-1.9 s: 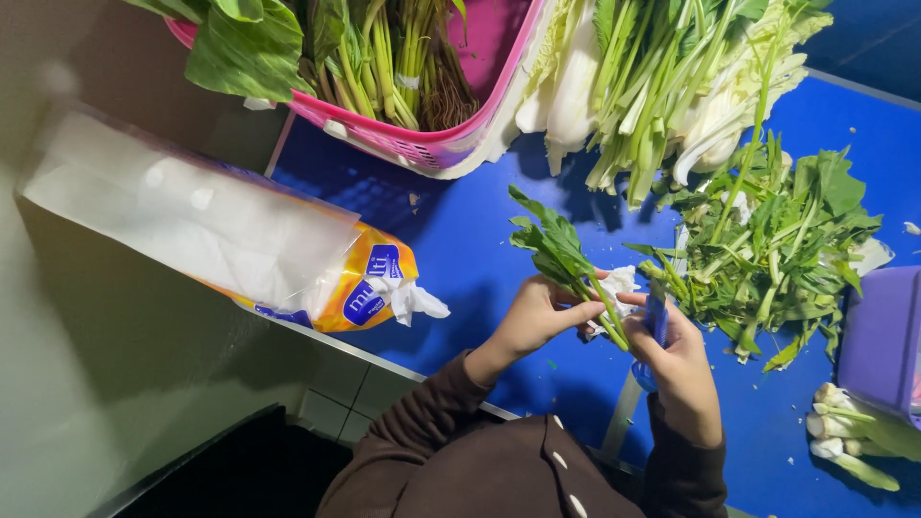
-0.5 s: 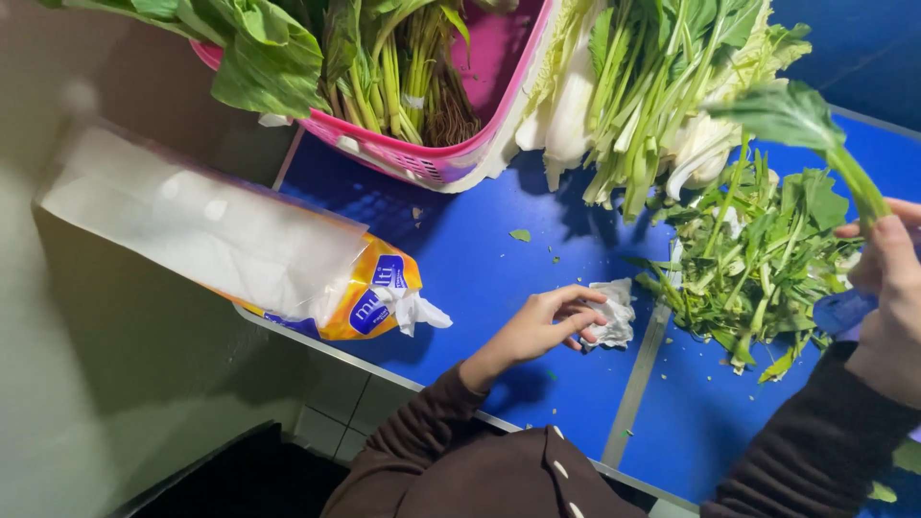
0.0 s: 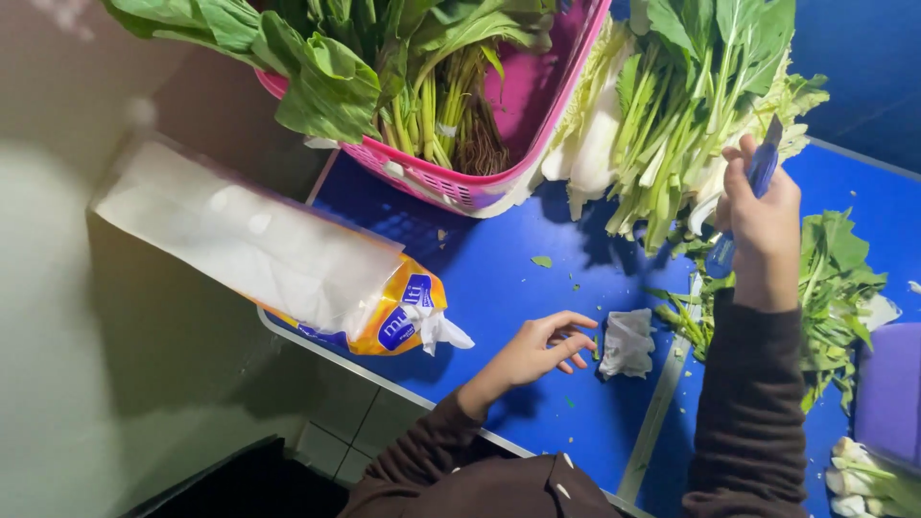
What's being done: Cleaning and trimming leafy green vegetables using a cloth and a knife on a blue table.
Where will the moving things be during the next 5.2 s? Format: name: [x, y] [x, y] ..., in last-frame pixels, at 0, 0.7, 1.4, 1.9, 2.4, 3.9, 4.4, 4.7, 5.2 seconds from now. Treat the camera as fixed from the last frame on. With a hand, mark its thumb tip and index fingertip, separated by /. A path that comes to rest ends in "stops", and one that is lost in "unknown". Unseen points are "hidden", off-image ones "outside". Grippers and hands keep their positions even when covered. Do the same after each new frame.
blue utility knife: [754, 180] [706, 365] [680, 351] [641, 355] [635, 353] [676, 367] [749, 379] [686, 370] [675, 357]
multi-leaf green stalk: hidden hidden hidden [476, 23] [470, 28] [626, 166] [654, 294] [602, 325] [583, 329]
short stem end piece: hidden hidden hidden hidden hidden hidden [764, 271] [710, 311] [700, 323]
left hand: [588, 340]/[598, 328] [593, 331]/[600, 320] [487, 202]/[492, 167] [452, 102]/[447, 90] [445, 128]/[444, 98] [908, 51]/outside [701, 308]/[715, 266] [658, 332]/[644, 317] [655, 344]/[641, 332]
right hand: [736, 159]/[747, 140] [680, 358]/[681, 362] [670, 369]/[706, 334] [639, 376]/[646, 338] [635, 381]/[639, 343] [659, 368]/[664, 328] [741, 397]/[755, 349] [685, 394]/[697, 360] [685, 373]/[653, 380]

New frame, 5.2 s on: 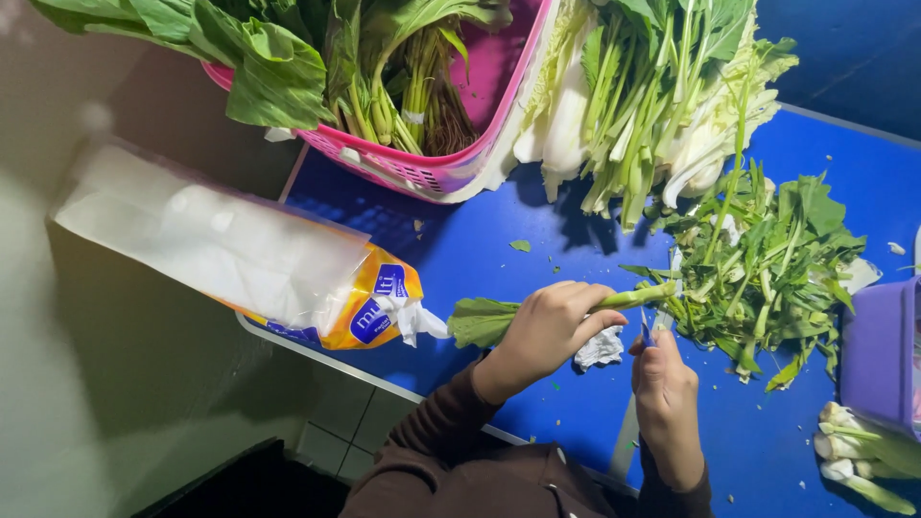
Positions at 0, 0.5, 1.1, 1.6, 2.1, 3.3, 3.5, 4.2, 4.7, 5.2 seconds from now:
blue utility knife: [646, 331] [643, 333] [644, 323] [678, 346] [672, 345] [704, 341] [700, 328] [684, 326] [616, 329] [664, 325]
crumpled white tissue: [600, 345] [600, 345] [600, 345] [600, 345] [600, 345] [600, 345] [600, 345] [626, 318] [612, 290] [634, 300]
multi-leaf green stalk: [554, 309] [549, 309] [543, 307] [544, 309] [551, 317] [498, 287] stops
single green leaf with stem: hidden hidden hidden hidden hidden [576, 366] [598, 326] [583, 297] [567, 324] [571, 331]
short stem end piece: [661, 292] [659, 295] [650, 233] stops
left hand: [623, 318]/[609, 308] [623, 313]/[607, 307] [626, 306]/[629, 298] [608, 318]/[624, 308] [618, 317]/[618, 322] [616, 360]/[642, 336] [598, 333]/[621, 314] [583, 292]/[587, 301] [594, 314]/[612, 308] [599, 322]/[620, 318]
right hand: [655, 346]/[628, 357] [651, 347]/[626, 367] [646, 326]/[636, 343] [645, 348]/[650, 313] [629, 332]/[638, 323] [665, 323]/[669, 314] [663, 312]/[685, 289] [648, 323]/[658, 312] [637, 324]/[613, 308] [682, 308]/[660, 301]

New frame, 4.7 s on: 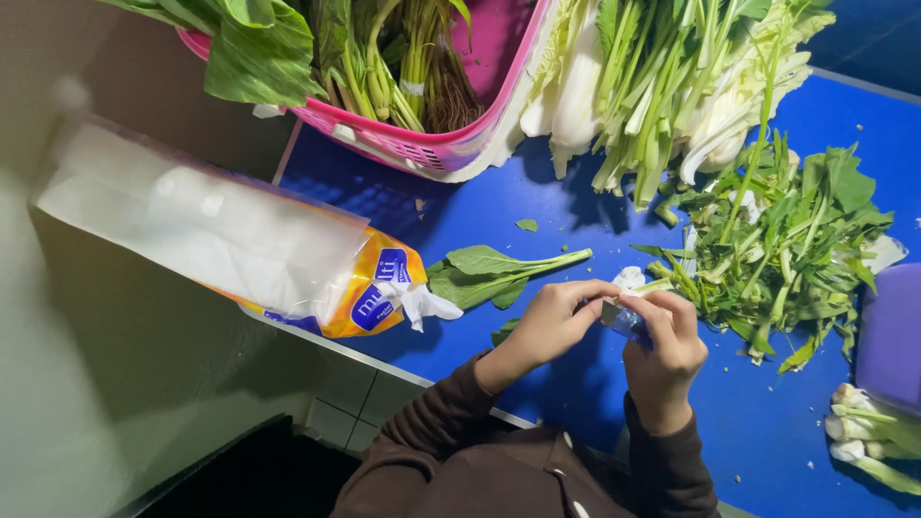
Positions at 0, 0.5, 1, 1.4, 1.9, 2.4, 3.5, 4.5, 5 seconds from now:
blue utility knife: [627, 317] [678, 312] [662, 326] [647, 329] [669, 334] [687, 325] [684, 324] stops
crumpled white tissue: [630, 286] [654, 298] [645, 309] [650, 299] [637, 312] [654, 309] [655, 301] [645, 280] [645, 295]
single green leaf with stem: [576, 311] [580, 318] [584, 322] [582, 323] [580, 318] [583, 324] stops
left hand: [604, 300]/[623, 294] [609, 309]/[631, 305] [606, 314]/[634, 303] [606, 311]/[631, 301] [607, 307]/[629, 293] [625, 313]/[651, 291] [618, 321]/[642, 306] [615, 323]/[640, 312] [617, 324]/[638, 314]
right hand: [649, 311]/[625, 295] [698, 294]/[675, 288] [679, 300]/[653, 298] [662, 297]/[642, 301] [647, 296]/[653, 299] [642, 302]/[660, 310] [662, 306]/[676, 304] stops

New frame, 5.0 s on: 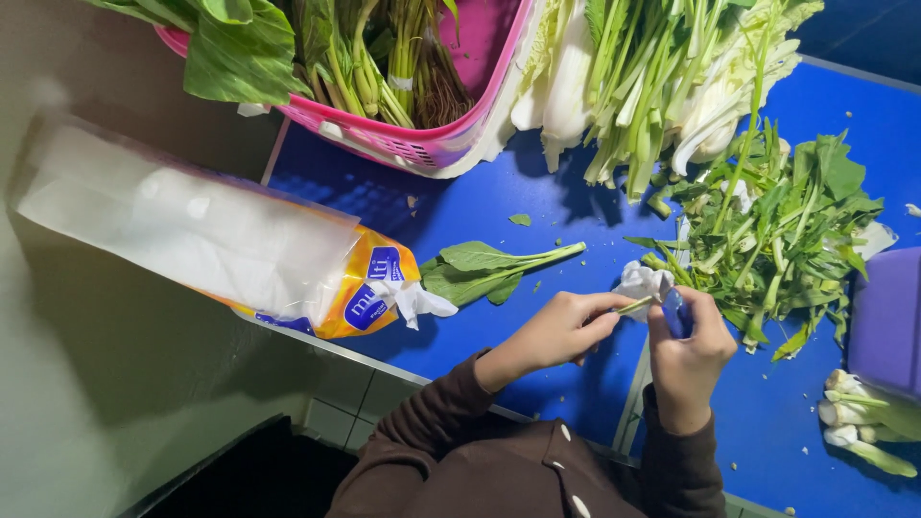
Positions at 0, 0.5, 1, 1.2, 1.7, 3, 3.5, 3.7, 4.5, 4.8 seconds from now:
blue utility knife: [675, 312] [649, 314] [692, 345] [708, 331] [683, 335] [756, 96] [533, 248] [532, 252] [623, 324] [645, 326]
multi-leaf green stalk: [497, 266] [497, 266] [497, 266] [497, 266] [497, 266] [497, 266] [490, 270] [492, 273] [566, 243] [562, 249]
single green leaf with stem: [581, 322] [573, 318] [553, 305] [580, 278] [572, 256] [731, 3] hidden hidden hidden hidden
left hand: [613, 316]/[634, 306] [613, 313]/[637, 309] [617, 322]/[609, 326] [642, 321]/[649, 294] [564, 253]/[565, 242] [540, 273]/[536, 218] [486, 244]/[487, 208] [488, 245]/[491, 220] [603, 297]/[593, 273] [594, 300]/[596, 282]
right hand: [661, 302]/[670, 295] [634, 314]/[649, 300] [648, 338]/[662, 299] [668, 313]/[662, 312] [649, 319]/[636, 324] [730, 70]/[757, 41] [555, 263]/[546, 250] [551, 273]/[552, 256] [593, 322]/[614, 315] [599, 325]/[604, 319]

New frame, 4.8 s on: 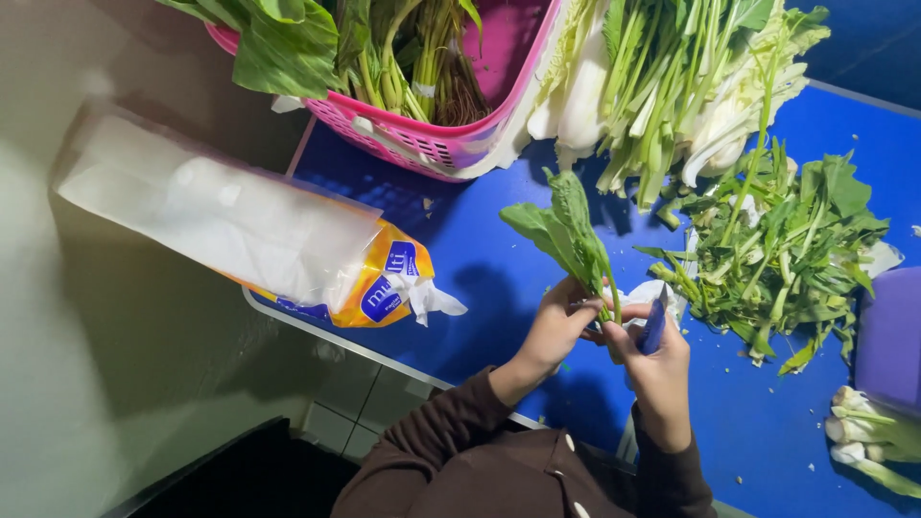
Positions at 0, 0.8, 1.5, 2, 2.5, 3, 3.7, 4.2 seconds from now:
blue utility knife: [653, 325] [660, 312] [666, 319] [647, 321] [668, 320] [710, 324] [641, 325] [650, 316]
multi-leaf green stalk: [576, 248] [599, 242] [574, 249] [579, 243] [545, 257] [519, 232] [530, 228] [530, 228]
single green leaf with stem: hidden [707, 240] [724, 259] [671, 238] [736, 261] [739, 283] [607, 250] [575, 236]
left hand: [604, 300]/[606, 284] [628, 340]/[629, 305] [619, 324]/[606, 304] [611, 322]/[608, 294] [608, 302]/[604, 298] [566, 284]/[539, 266] [612, 303]/[612, 306] [591, 287]/[589, 284]
right hand: [608, 322]/[614, 318] [634, 315]/[637, 311] [620, 316]/[630, 299] [599, 331]/[607, 301] [632, 307]/[633, 307] [675, 308]/[671, 297] [613, 333]/[613, 310] [638, 314]/[653, 319]

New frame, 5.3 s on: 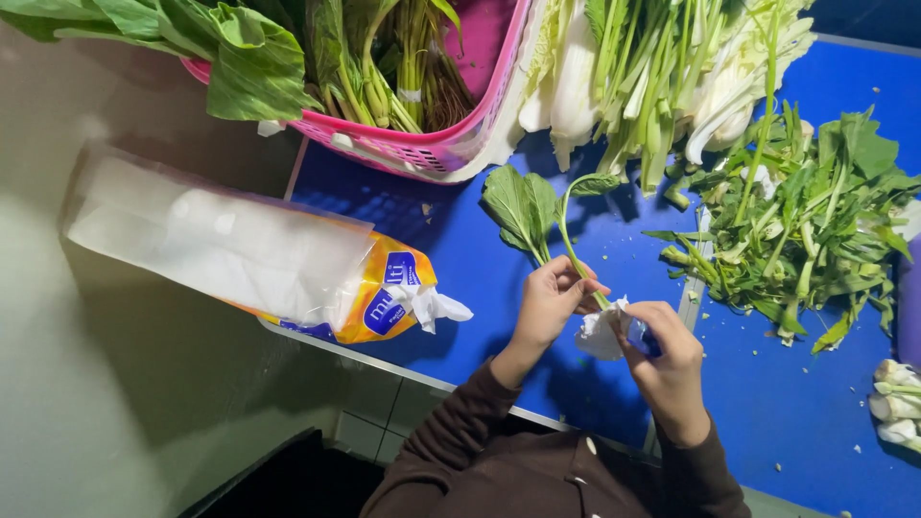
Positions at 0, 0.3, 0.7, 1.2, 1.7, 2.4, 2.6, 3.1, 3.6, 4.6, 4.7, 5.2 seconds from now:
blue utility knife: [642, 337] [620, 332] [618, 338] [636, 348] [656, 358] [707, 327] [658, 331] [643, 323] [679, 329] [676, 309] [680, 306] [825, 174]
crumpled white tissue: [603, 331] [596, 324] [600, 324] [606, 327] [619, 336] [666, 292] [657, 297] stops
single green leaf with stem: [566, 230] [567, 231] [549, 236] [552, 237] [542, 241] [543, 260] [542, 272] [549, 274] [560, 280] [630, 277] [632, 276] [771, 125]
left hand: [596, 277]/[593, 280] [602, 286]/[600, 272] [592, 274]/[591, 270] [602, 279]/[599, 272] [597, 278]/[592, 269] [601, 286]/[582, 277] [600, 284]/[587, 287] [613, 298]/[590, 296] [634, 320]/[614, 305] [619, 369]/[614, 346] [615, 366]/[613, 342] [605, 341]/[602, 298]
right hand: [621, 328]/[621, 313] [621, 325]/[610, 304] [648, 340]/[619, 315] [657, 344]/[624, 312] [653, 349]/[639, 320] [684, 326]/[734, 290] [653, 344]/[643, 318] [640, 336]/[632, 327] [654, 341]/[664, 295] [638, 305]/[639, 303] [640, 304]/[639, 304] [771, 151]/[775, 169]

